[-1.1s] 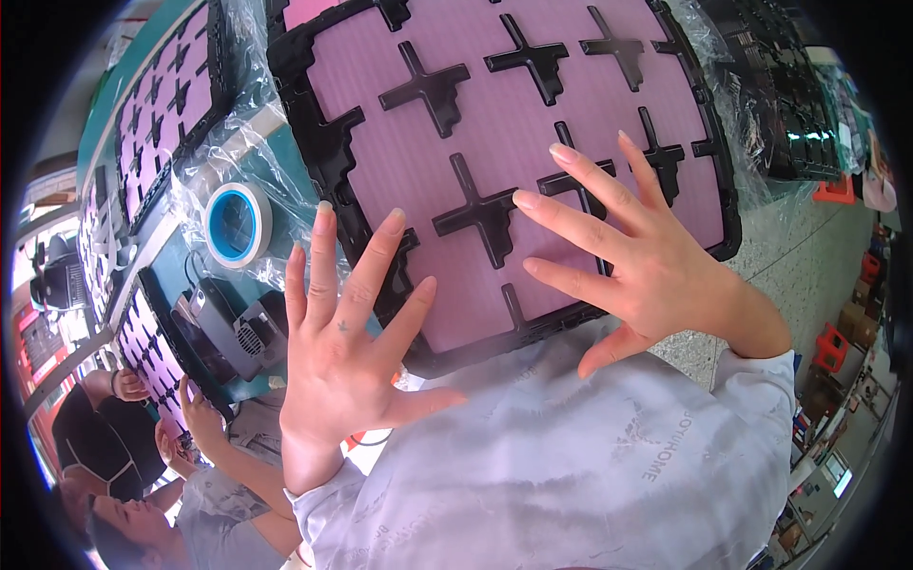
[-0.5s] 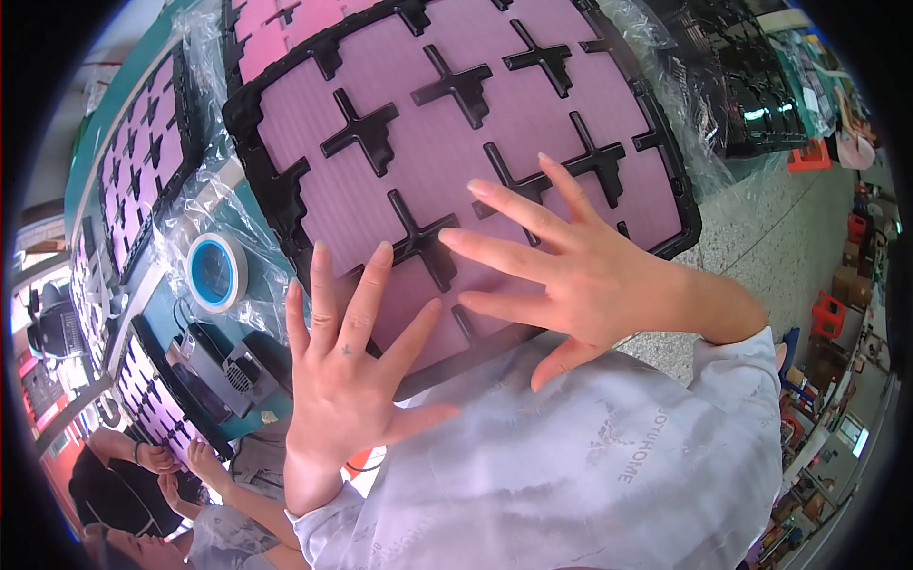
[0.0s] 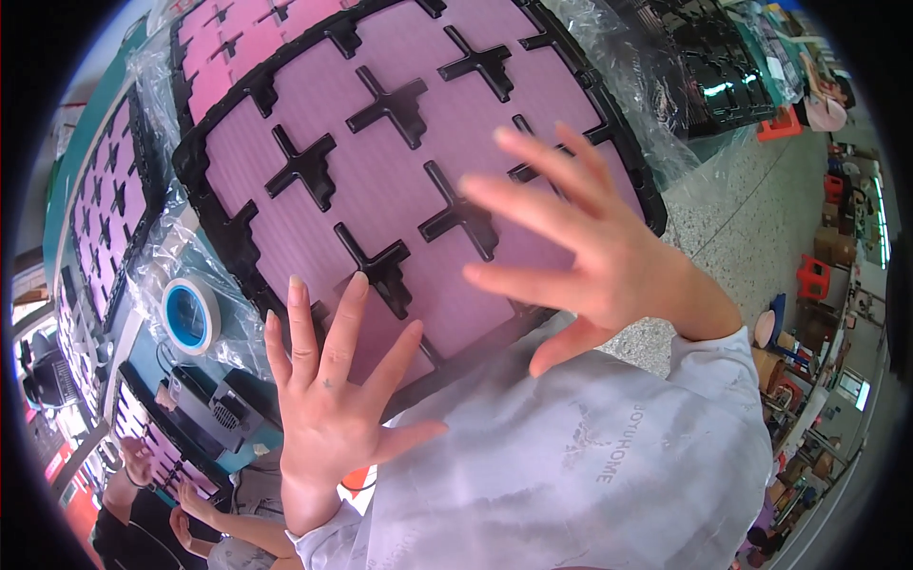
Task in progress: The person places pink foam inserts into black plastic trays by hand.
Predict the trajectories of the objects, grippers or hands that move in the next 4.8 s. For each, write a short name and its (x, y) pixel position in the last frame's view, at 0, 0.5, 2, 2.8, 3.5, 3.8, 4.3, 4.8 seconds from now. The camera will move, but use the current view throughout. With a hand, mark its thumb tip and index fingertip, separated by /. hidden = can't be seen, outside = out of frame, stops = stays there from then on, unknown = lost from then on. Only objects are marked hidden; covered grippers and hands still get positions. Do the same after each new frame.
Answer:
black plastic tray with pink foam inserts: (421, 155) (421, 155) (421, 155) (421, 155) (428, 161) (449, 173) (445, 166) (474, 162)
left hand: (441, 413)/(400, 333) (430, 425)/(375, 353) (425, 443)/(376, 379) (285, 308)/(222, 266) (231, 293)/(226, 230) (260, 312)/(244, 250) (256, 332)/(242, 255) (249, 356)/(207, 285)
right hand: (535, 378)/(487, 270) (549, 356)/(525, 254) (607, 348)/(589, 264) (558, 196)/(542, 123) (588, 91)/(591, 41) (580, 85)/(571, 47) (619, 53)/(566, 41) (691, 84)/(620, 36)

